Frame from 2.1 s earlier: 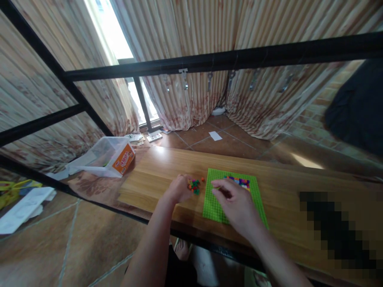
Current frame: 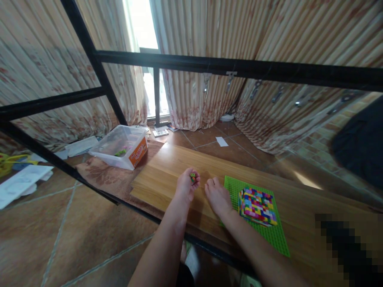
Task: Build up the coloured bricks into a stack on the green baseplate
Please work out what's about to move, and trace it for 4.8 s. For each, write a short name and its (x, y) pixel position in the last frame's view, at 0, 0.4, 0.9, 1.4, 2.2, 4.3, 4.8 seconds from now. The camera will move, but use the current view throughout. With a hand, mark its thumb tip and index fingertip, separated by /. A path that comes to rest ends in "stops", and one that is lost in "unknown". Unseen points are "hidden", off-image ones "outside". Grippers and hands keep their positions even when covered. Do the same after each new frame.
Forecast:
handful of small coloured bricks: (193, 177) (196, 179) (199, 182) (199, 182) (199, 181) (231, 180) (231, 179)
black smartphone: (349, 252) (349, 252) (349, 252) (349, 252) (349, 252) (341, 236) (351, 241)
left hand: (193, 169)/(195, 172) (198, 171)/(197, 173) (199, 174)/(199, 176) (202, 171)/(204, 176) (197, 171)/(201, 169) (228, 175)/(232, 173) (228, 175)/(232, 173)

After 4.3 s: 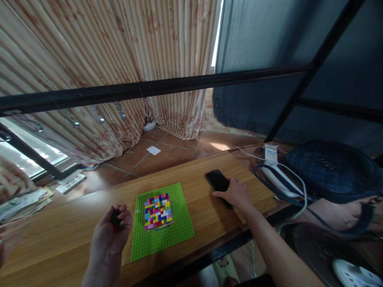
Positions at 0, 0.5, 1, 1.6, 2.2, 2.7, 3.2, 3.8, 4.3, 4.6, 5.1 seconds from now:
handful of small coloured bricks: (116, 218) (115, 218) (123, 217) (160, 221) (163, 223) (136, 222) (135, 221) (140, 223) hidden hidden hidden
left hand: (118, 211)/(114, 210) (119, 211)/(115, 210) (124, 209)/(124, 206) (160, 203)/(165, 211) (160, 201)/(169, 214) (139, 206)/(144, 210) (136, 208)/(140, 212) (140, 211)/(143, 215) stops
right hand: (215, 192)/(229, 180) (231, 194)/(229, 184) (234, 169)/(238, 170) (164, 214)/(160, 211) (164, 217)/(161, 218) (174, 204)/(174, 200) (164, 200)/(165, 200) (158, 202)/(161, 198) (156, 203)/(160, 193) (155, 203)/(160, 194) (156, 198)/(160, 194)

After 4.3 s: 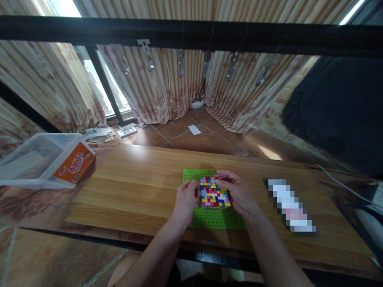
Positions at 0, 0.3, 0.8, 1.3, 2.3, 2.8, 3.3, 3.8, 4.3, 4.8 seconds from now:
handful of small coloured bricks: hidden hidden hidden (196, 192) (211, 194) (197, 193) (191, 190) (190, 190) stops
left hand: (199, 183)/(198, 188) (199, 182)/(198, 187) (199, 182)/(199, 186) (197, 177)/(203, 181) (211, 180)/(220, 176) (198, 178)/(205, 178) (193, 178)/(197, 177) (191, 178)/(196, 176) stops
right hand: (215, 181)/(218, 174) (216, 181)/(218, 174) (219, 177)/(217, 175) (219, 177)/(217, 174) (221, 195)/(216, 192) (234, 186)/(230, 184) (224, 182)/(219, 181) (221, 182)/(217, 181) (224, 181)/(223, 181) (220, 178)/(221, 173)

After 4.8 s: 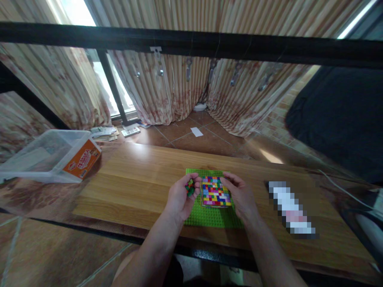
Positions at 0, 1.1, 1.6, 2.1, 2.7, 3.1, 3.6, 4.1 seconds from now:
handful of small coloured bricks: (190, 187) (201, 189) (209, 193) (192, 187) (192, 188) (193, 189) (194, 188) (197, 184)
left hand: (192, 176)/(196, 175) (198, 173)/(210, 174) (208, 178)/(219, 178) (196, 176)/(199, 175) (196, 177)/(199, 175) (196, 178)/(200, 176) (197, 179)/(199, 177) (200, 175)/(202, 174)
right hand: (221, 178)/(222, 174) (231, 180)/(227, 176) (216, 191)/(212, 186) unknown

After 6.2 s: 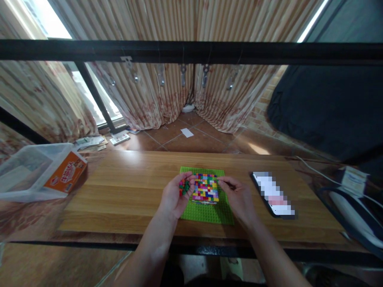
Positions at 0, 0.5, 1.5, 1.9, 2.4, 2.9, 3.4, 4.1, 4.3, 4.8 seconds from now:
handful of small coloured bricks: (184, 187) (184, 187) (185, 188) (186, 187) (195, 189) (197, 190) (197, 191) (182, 188) stops
left hand: (186, 175)/(190, 174) (186, 175)/(189, 174) (187, 176)/(191, 175) (186, 175)/(192, 174) (188, 171)/(202, 173) (189, 170)/(204, 174) (189, 171)/(206, 176) (184, 175)/(189, 175) stops
right hand: (219, 181)/(216, 181) (216, 180)/(217, 178) (214, 179)/(214, 174) (219, 177)/(217, 173) (214, 186)/(209, 183) (208, 189)/(200, 183) (206, 187)/(202, 187) (224, 178)/(223, 177) (217, 181)/(216, 181) (214, 181)/(214, 180)

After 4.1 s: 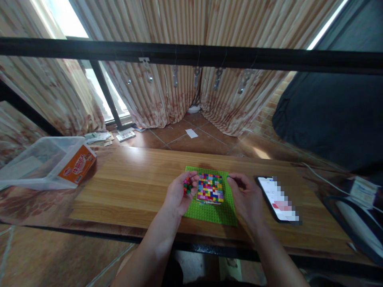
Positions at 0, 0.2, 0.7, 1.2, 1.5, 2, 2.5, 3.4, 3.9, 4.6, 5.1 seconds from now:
handful of small coloured bricks: (188, 186) (188, 186) (188, 185) (188, 186) (191, 187) (190, 187) (190, 187) (190, 186) (196, 186) (187, 186) (189, 187)
left hand: (191, 173)/(196, 174) (191, 173)/(195, 173) (191, 174)/(194, 174) (192, 175)/(195, 174) (195, 176)/(198, 176) (194, 175)/(198, 175) (193, 176)/(197, 175) (188, 171)/(197, 173) (190, 168)/(204, 173) (189, 174)/(194, 174) (192, 175)/(196, 175)
right hand: (230, 178)/(228, 178) (223, 182)/(221, 181) (220, 181)/(219, 181) (218, 181)/(220, 174) (218, 180)/(219, 175) (226, 175)/(221, 174) (221, 177)/(216, 175) (226, 175)/(221, 172) (203, 189)/(199, 184) (216, 183)/(214, 183) (223, 178)/(221, 176)

